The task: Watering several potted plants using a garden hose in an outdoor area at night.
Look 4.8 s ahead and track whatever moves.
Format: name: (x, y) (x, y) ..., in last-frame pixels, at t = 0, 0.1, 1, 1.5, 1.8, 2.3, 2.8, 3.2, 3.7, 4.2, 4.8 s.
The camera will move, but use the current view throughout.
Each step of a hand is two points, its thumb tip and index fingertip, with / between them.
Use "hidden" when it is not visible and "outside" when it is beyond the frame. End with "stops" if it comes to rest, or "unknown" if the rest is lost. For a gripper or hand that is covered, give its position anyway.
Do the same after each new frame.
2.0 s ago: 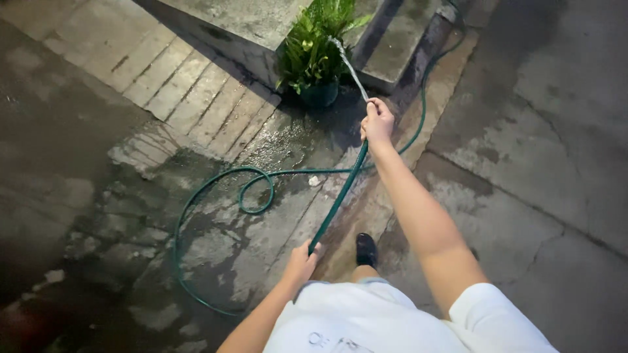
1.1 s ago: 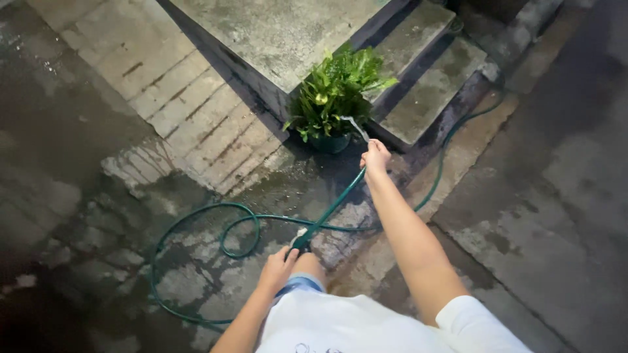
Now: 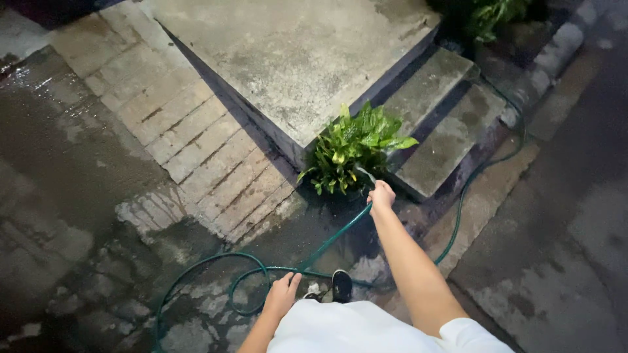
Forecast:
green garden hose: (336, 237) (339, 233) (341, 235) (339, 236) (337, 237) (338, 234) (338, 223) stops
left hand: (299, 272)/(292, 272) (303, 269)/(295, 270) (309, 272)/(300, 271) (307, 273)/(299, 272) (307, 272)/(300, 272) (308, 269)/(297, 271) (309, 255)/(301, 255) (314, 245)/(306, 262) (312, 247)/(305, 256) (312, 248)/(303, 255) (312, 249)/(304, 264)

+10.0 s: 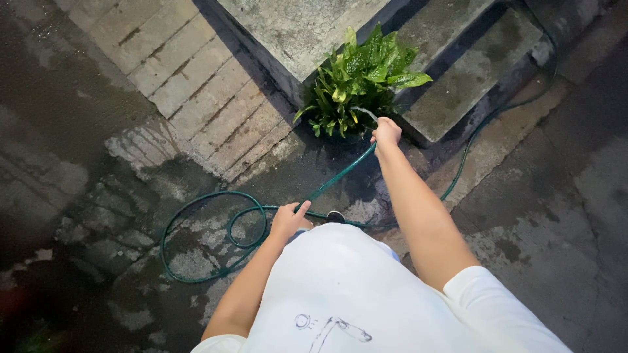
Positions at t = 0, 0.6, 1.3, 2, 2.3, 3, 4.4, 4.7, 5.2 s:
green garden hose: (339, 176) (339, 176) (339, 177) (327, 175) (317, 175) (310, 172) stops
left hand: (309, 203)/(302, 210) (310, 204)/(300, 216) (309, 204)/(300, 216) (293, 199)/(286, 210) (277, 194)/(273, 203) (269, 193)/(264, 202) (272, 189)/(259, 206) (272, 190)/(263, 203) (272, 190)/(267, 194)
right hand: (380, 117)/(377, 117) (379, 119)/(375, 118) (377, 120)/(373, 120) (374, 122)/(370, 123) (370, 127)/(366, 127) (365, 126)/(360, 124) stops

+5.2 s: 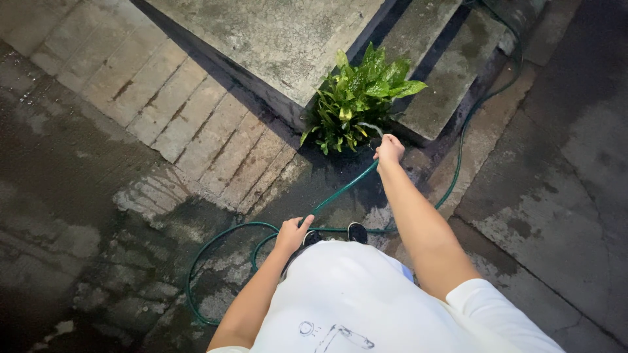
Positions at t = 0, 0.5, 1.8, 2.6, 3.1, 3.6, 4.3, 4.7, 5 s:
green garden hose: (343, 189) (344, 192) (345, 186) (345, 191) (345, 186) (327, 140) (348, 132) (349, 144) (353, 158)
left hand: (313, 216)/(303, 220) (313, 218)/(305, 227) (315, 217)/(306, 231) (316, 222)/(306, 237) (316, 222)/(306, 238) (317, 168)/(309, 189) (331, 156)/(322, 177) (341, 162)/(331, 182) (349, 171)/(338, 192)
right hand: (385, 134)/(380, 135) (385, 138)/(381, 139) (386, 123)/(381, 123) (387, 132)/(384, 131) (385, 128)/(370, 130) (374, 164)/(361, 166) (365, 141)/(363, 144) (375, 116)/(351, 120) (369, 124)/(358, 126)

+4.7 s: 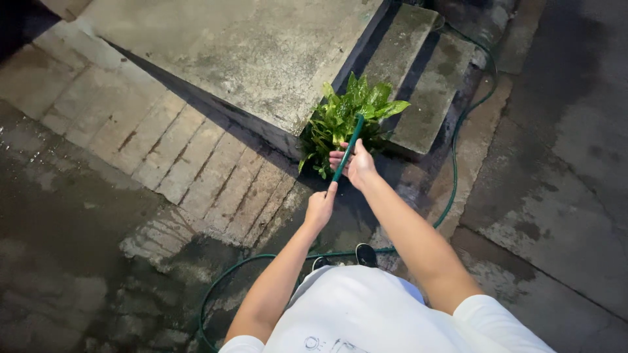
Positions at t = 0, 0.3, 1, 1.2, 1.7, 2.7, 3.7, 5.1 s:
green garden hose: (341, 167) (347, 180) stops
left hand: (335, 184)/(329, 204) (345, 192)/(337, 213) stops
right hand: (361, 138)/(340, 144) (358, 146)/(348, 150) (357, 152)/(349, 156) stops

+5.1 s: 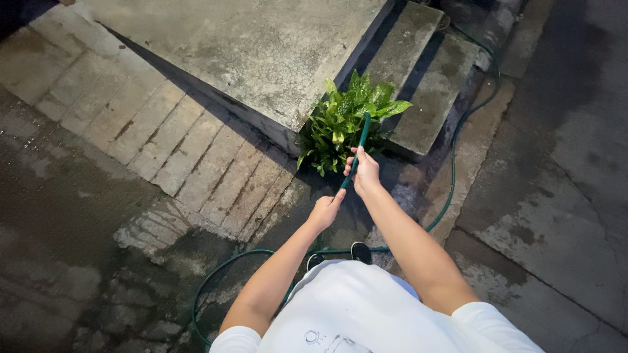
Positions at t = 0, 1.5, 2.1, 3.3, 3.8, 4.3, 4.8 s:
green garden hose: (347, 180) (358, 186) (359, 199) (371, 196) (369, 190) (370, 193) (373, 208)
left hand: (344, 191)/(335, 213) (355, 196)/(344, 217) (358, 207)/(347, 228) (355, 227)/(338, 246) (349, 232)/(333, 248) (347, 234)/(331, 253) (348, 244)/(332, 259)
right hand: (361, 146)/(351, 150) (372, 148)/(362, 151) (374, 160)/(365, 164) (390, 138)/(383, 140) (378, 120)/(377, 110) (380, 123)/(377, 120) (381, 150)/(377, 148)

